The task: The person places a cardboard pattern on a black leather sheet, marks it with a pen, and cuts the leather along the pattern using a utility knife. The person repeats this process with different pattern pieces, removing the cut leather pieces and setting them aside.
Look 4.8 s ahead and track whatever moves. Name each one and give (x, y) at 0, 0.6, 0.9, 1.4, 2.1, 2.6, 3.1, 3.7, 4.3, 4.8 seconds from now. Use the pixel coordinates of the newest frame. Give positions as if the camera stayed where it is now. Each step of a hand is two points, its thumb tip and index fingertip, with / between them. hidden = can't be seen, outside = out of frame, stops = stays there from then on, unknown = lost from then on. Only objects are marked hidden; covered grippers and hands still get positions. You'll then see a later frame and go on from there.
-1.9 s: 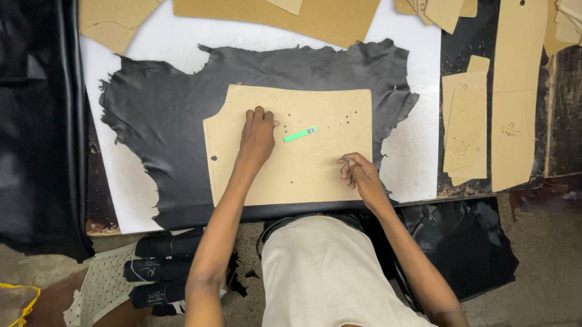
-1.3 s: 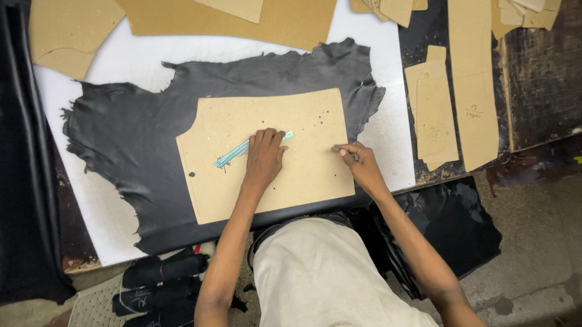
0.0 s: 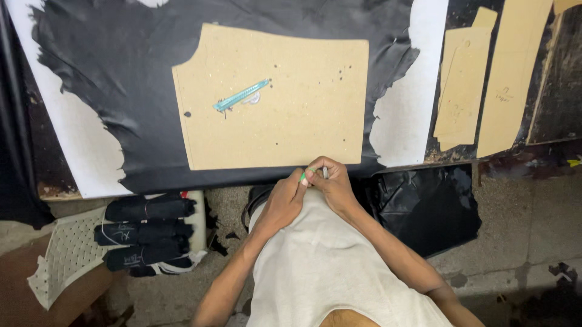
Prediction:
green blade case: (303, 178) (301, 169) (296, 158) (285, 160) (290, 162) (289, 162) (259, 165) (287, 171) stops
steel snap-off blade: hidden hidden hidden hidden hidden (297, 157) (300, 134) (280, 138) stops
left hand: (305, 180)/(301, 184) (297, 170)/(301, 169) (294, 161)/(298, 158) (295, 156)/(290, 162) (297, 161)/(293, 164) (299, 161)/(291, 166) (270, 158)/(269, 164) (291, 173)/(288, 160) (287, 173)/(285, 165) (288, 176)/(285, 165)
right hand: (306, 176)/(309, 179) (324, 154)/(316, 162) (303, 156)/(301, 156) (302, 150)/(298, 150) (304, 159)/(304, 156) (306, 159)/(306, 157) (322, 133)/(323, 125) (297, 163)/(297, 153) (295, 162)/(297, 160) (297, 164)/(296, 161)

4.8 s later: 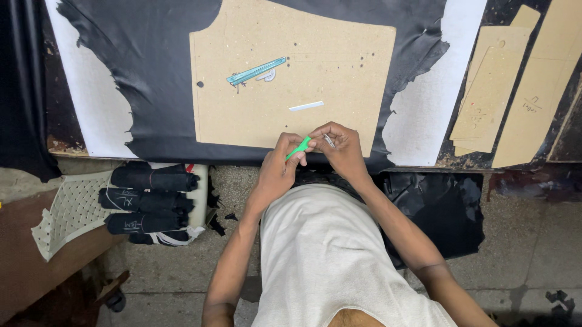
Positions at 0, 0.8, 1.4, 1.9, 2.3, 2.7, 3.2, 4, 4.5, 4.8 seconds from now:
green blade case: (298, 149) (266, 188) (277, 192) hidden hidden hidden hidden hidden hidden hidden
steel snap-off blade: (306, 106) (306, 106) (306, 106) (298, 106) (310, 101) (321, 136) (353, 115) (340, 116) (344, 111) (343, 110)
left hand: (301, 151)/(300, 140) (265, 193)/(269, 186) (272, 204)/(284, 187) (265, 187)/(259, 177) (265, 188)/(265, 180) (309, 133)/(321, 118) (322, 116)/(320, 118) (309, 115)/(310, 118) (314, 115)/(316, 122) (315, 117)/(317, 122)
right hand: (311, 140)/(311, 137) (349, 143)/(342, 141) (321, 129)/(320, 128) (316, 103)/(318, 98) (323, 101)/(325, 99) (316, 140)/(318, 137) (352, 129)/(349, 117) (329, 129)/(317, 130) (322, 139)/(313, 134) (322, 139)/(313, 134)

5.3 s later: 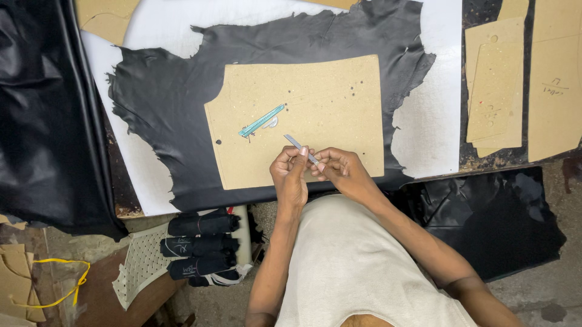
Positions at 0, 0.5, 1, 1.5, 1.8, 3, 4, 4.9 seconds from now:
teal utility knife: (262, 120) (262, 120) (263, 119) (266, 126) (274, 123) (290, 141) (264, 150) (225, 133)
steel snap-off blade: (299, 147) (305, 146) (318, 145) (308, 152) (314, 150) hidden hidden hidden
left hand: (305, 151)/(308, 153) (309, 151)/(312, 152) (250, 129)/(249, 121) (280, 130)/(275, 129) (289, 132)/(286, 130) (299, 149)/(294, 150) (261, 160)/(260, 158) (225, 145)/(219, 129)
right hand: (317, 167)/(310, 162) (318, 164)/(314, 164) (329, 159)/(327, 162) (326, 166)/(324, 168) (332, 164)/(329, 164) (316, 164)/(312, 152) (263, 165)/(273, 168) (270, 118)/(267, 114)

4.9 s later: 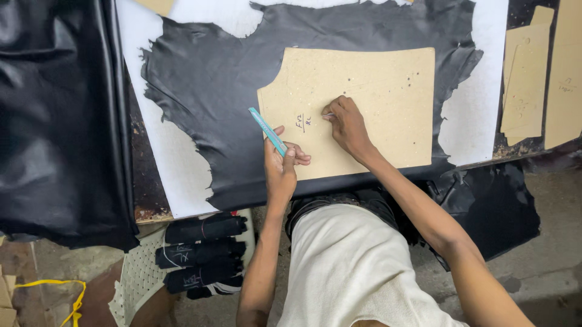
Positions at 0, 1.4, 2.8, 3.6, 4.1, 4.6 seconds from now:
teal utility knife: (268, 132) (395, 155) (378, 143) (290, 150) (283, 155) (277, 70)
clear knife end clip: (328, 115) (407, 165) hidden hidden hidden hidden
left hand: (292, 145)/(283, 128) (418, 155)/(412, 151) (314, 141)/(293, 123) (316, 149)/(302, 127) (316, 149)/(304, 127) (325, 155)/(305, 138)
right hand: (329, 117)/(327, 114) (418, 164)/(414, 165) (390, 149)/(373, 153) (296, 148)/(298, 126) (292, 151)/(290, 130) (290, 86)/(284, 89)

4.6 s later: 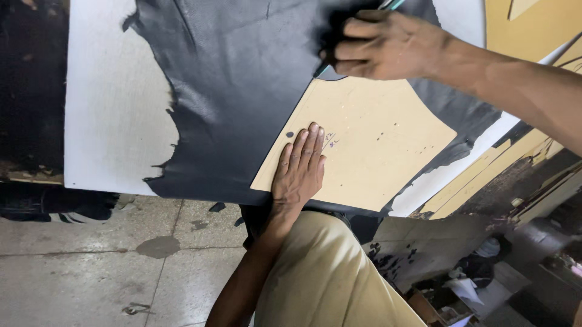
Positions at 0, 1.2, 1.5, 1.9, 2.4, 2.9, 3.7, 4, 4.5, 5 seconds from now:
teal utility knife: (359, 35) (375, 61) (382, 40) (384, 17) (400, 50) (470, 153) (479, 177) (448, 192) (400, 257) (425, 253)
clear knife end clip: hidden (421, 46) (425, 12) hidden hidden hidden hidden hidden hidden (437, 259)
left hand: (323, 158)/(319, 131) (319, 152)/(311, 126) (316, 151)/(308, 126) (318, 148)/(310, 123) (331, 152)/(319, 123) (350, 173)/(342, 139) (401, 240)/(434, 202) (396, 237)/(432, 203) (390, 239)/(423, 200) (385, 232)/(404, 207)
right hand: (357, 68)/(346, 65) (374, 84)/(350, 73) (380, 63)/(348, 56) (401, 10)/(376, 24) (409, 63)/(402, 43) (466, 164)/(473, 147) (478, 183)/(481, 174) (441, 201)/(449, 193) (397, 261)/(403, 253) (416, 257)/(417, 244)

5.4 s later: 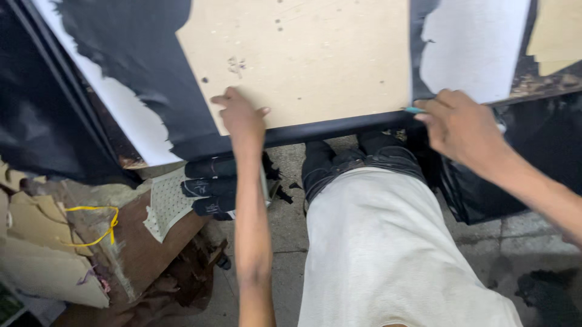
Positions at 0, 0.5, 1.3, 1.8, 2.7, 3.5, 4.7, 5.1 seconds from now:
teal utility knife: (418, 111) (392, 111) (356, 111) (450, 120) (558, 61) (550, 62) (511, 101) (505, 98)
clear knife end clip: hidden hidden (368, 112) (481, 122) hidden hidden hidden hidden
small cardboard pattern pieces: (558, 36) (558, 36) (558, 36) (558, 36) (558, 36) (558, 36) outside outside
left hand: (268, 110)/(228, 98) (252, 74)/(243, 74) (235, 80)/(217, 63) (324, 115)/(328, 87) (560, 123)/outside (450, 125)/(477, 108) outside/(540, 6) outside/(540, 1)
right hand: (428, 120)/(421, 108) (253, 131)/(234, 114) (332, 126)/(313, 106) (429, 125)/(414, 110) (541, 54)/(571, 36) (533, 52)/(537, 49) (514, 115)/(518, 100) (509, 107)/(509, 96)

